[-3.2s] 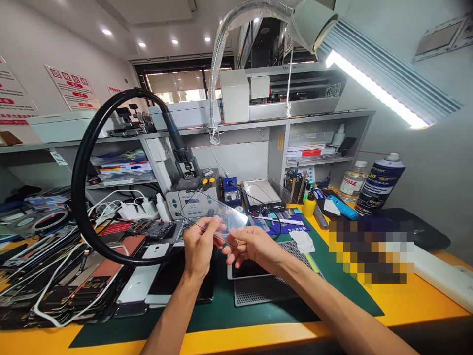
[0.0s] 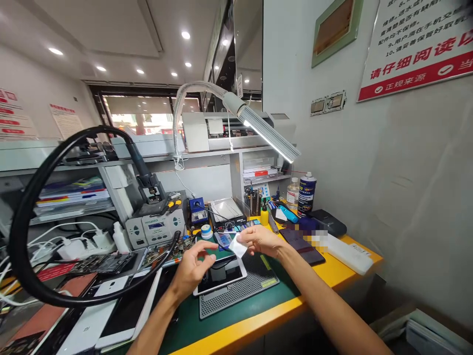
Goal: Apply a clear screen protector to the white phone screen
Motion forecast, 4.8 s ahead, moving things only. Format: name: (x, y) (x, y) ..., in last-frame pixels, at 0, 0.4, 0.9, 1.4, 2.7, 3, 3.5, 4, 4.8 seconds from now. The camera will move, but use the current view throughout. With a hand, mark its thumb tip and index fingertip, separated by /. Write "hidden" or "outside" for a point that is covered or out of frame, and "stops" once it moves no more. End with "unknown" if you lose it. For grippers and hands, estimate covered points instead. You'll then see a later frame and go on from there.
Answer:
small white cleaning cloth: (238, 247) (223, 246) (219, 242) (211, 238) (202, 239) (203, 239) (203, 239) stops
small yellow squeeze bottle: (265, 216) (265, 216) (265, 216) (264, 216) (230, 229) (230, 229) (230, 229) (231, 229) (258, 209)
left hand: (217, 255)/(218, 249) (224, 245)/(224, 245) (221, 244)/(219, 247) (213, 239)/(207, 240) (202, 237)/(204, 240) (203, 237)/(206, 240) (202, 237)/(205, 239) (201, 234)/(204, 237) (200, 233)/(203, 234)
right hand: (237, 239)/(242, 244) (222, 238)/(223, 244) (221, 240)/(224, 244) (260, 209)/(269, 204) (232, 232)/(223, 223) (234, 233)/(223, 224) (235, 232)/(224, 224) (235, 232)/(225, 224) (251, 208)/(255, 209)

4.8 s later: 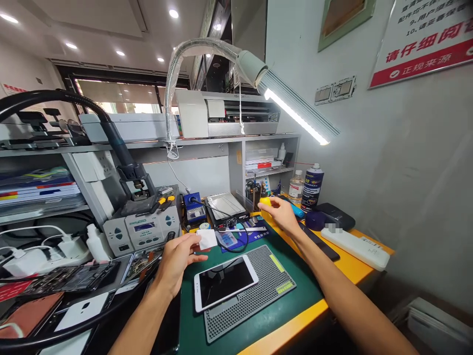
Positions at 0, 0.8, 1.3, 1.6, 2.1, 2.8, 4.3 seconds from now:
small white cleaning cloth: (208, 239) (214, 245) (224, 251) (239, 250) (237, 273) (234, 270) (202, 283)
left hand: (203, 235)/(206, 237) (212, 241)/(214, 245) (221, 246)/(225, 250) (216, 243)/(218, 241) (212, 240)/(213, 239) stops
right hand: (259, 204)/(261, 204) (265, 210)/(271, 202) (232, 243)/(228, 252) (237, 246)/(239, 255) (247, 291)/(235, 274) (233, 300)/(232, 266) (184, 323)/(196, 279)

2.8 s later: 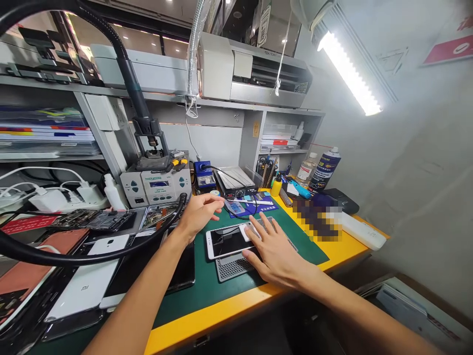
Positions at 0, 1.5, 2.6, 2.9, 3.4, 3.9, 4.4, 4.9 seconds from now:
small white cleaning cloth: (245, 232) (217, 237) (246, 231) (219, 238) (212, 247) (251, 230) (248, 237) (212, 246)
right hand: (244, 254)/(243, 228) (204, 264)/(210, 234) (241, 248)/(243, 227) (211, 258)/(216, 233) (202, 270)/(208, 238) (247, 246)/(248, 227) (242, 255)/(245, 231) (203, 270)/(208, 240)

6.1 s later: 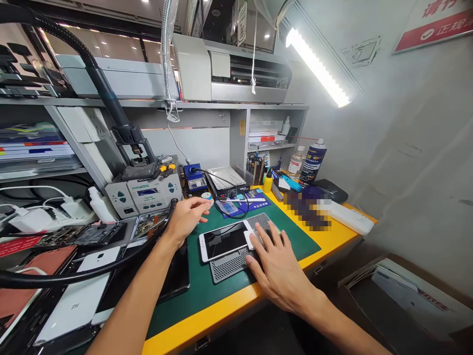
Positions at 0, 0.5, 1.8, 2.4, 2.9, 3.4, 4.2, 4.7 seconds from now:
small white cleaning cloth: (251, 240) (211, 258) (226, 229) (248, 225) (255, 238) (228, 251) (199, 250) (203, 237)
right hand: (248, 257)/(248, 236) (205, 283)/(208, 252) (220, 242)/(224, 224) (244, 238)/(246, 222) (252, 255)/(251, 233) (224, 275)/(224, 246) (192, 274)/(196, 245) (196, 256)/(202, 231)

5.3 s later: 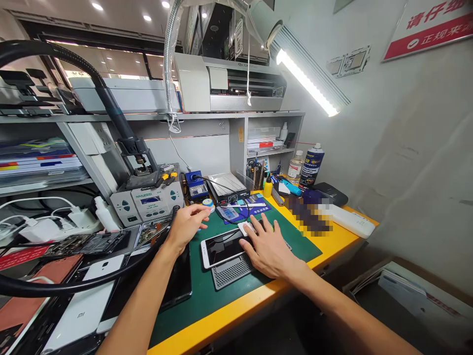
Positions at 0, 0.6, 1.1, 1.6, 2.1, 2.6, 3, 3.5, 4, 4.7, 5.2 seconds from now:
small white cleaning cloth: (245, 229) (238, 235) (204, 254) (228, 241) (251, 238) (216, 257) (211, 263) (253, 245) (251, 233) (215, 239) (204, 256)
left hand: (213, 209)/(213, 211) (214, 209)/(213, 211) (213, 208)/(213, 211) (214, 209)/(213, 211) (214, 210)/(213, 212) (216, 209)/(213, 211) (216, 211)/(214, 213) (215, 213)/(212, 214) (203, 255)/(203, 239) (200, 267)/(203, 233) (186, 251)/(195, 230)
right hand: (241, 242)/(243, 225) (233, 252)/(236, 232) (198, 274)/(200, 249) (226, 257)/(226, 239) (249, 253)/(248, 235) (210, 282)/(212, 252) (206, 289)/(204, 262) (253, 260)/(249, 242) (250, 245)/(247, 230) (213, 254)/(213, 237) (198, 279)/(200, 250)

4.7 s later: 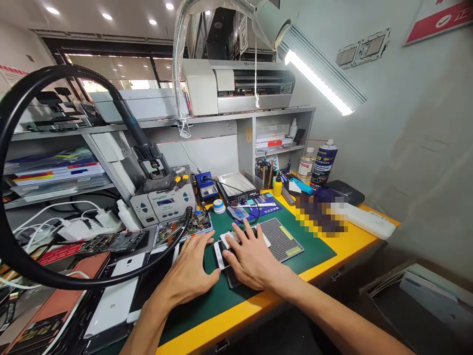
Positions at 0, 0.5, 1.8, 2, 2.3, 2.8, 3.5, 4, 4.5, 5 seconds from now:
small white cleaning cloth: (227, 240) (217, 256) (260, 232) (257, 230) (228, 241) (220, 258) (252, 249) (280, 217) (269, 204) (272, 209)
left hand: (214, 266)/(215, 233) (200, 251)/(208, 231) (204, 248)/(207, 237) (203, 247)/(207, 237) (200, 247)/(207, 237) (200, 246)/(206, 237) (201, 246)/(205, 237) stops
right hand: (226, 254)/(224, 237) (213, 278)/(213, 250) (259, 243)/(257, 229) (253, 240)/(252, 227) (226, 255)/(225, 238) (217, 272)/(216, 253) (255, 259)/(247, 250) (281, 213)/(281, 227) (267, 198)/(277, 207) (271, 200)/(272, 205)

